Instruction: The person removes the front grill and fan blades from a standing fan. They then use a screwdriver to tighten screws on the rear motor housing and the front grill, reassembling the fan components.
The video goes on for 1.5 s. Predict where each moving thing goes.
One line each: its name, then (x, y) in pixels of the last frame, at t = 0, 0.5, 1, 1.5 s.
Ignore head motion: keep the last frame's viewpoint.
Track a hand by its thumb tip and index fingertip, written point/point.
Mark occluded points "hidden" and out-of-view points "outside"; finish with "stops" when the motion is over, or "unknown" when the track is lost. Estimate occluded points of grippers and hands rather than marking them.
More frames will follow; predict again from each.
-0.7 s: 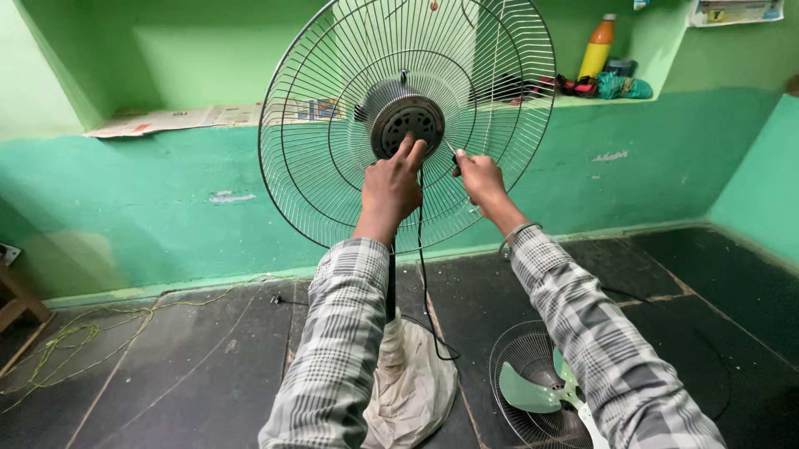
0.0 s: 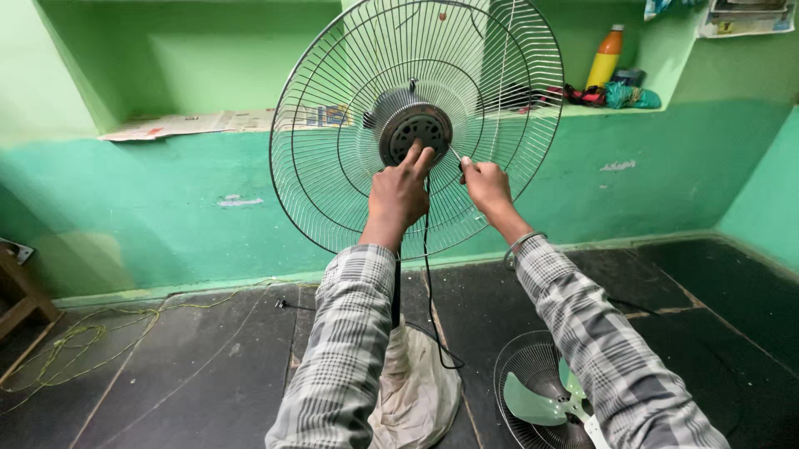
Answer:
right hand: (464, 158)/(464, 183) (464, 158)/(470, 182) (460, 159)/(469, 176) (454, 158)/(469, 162)

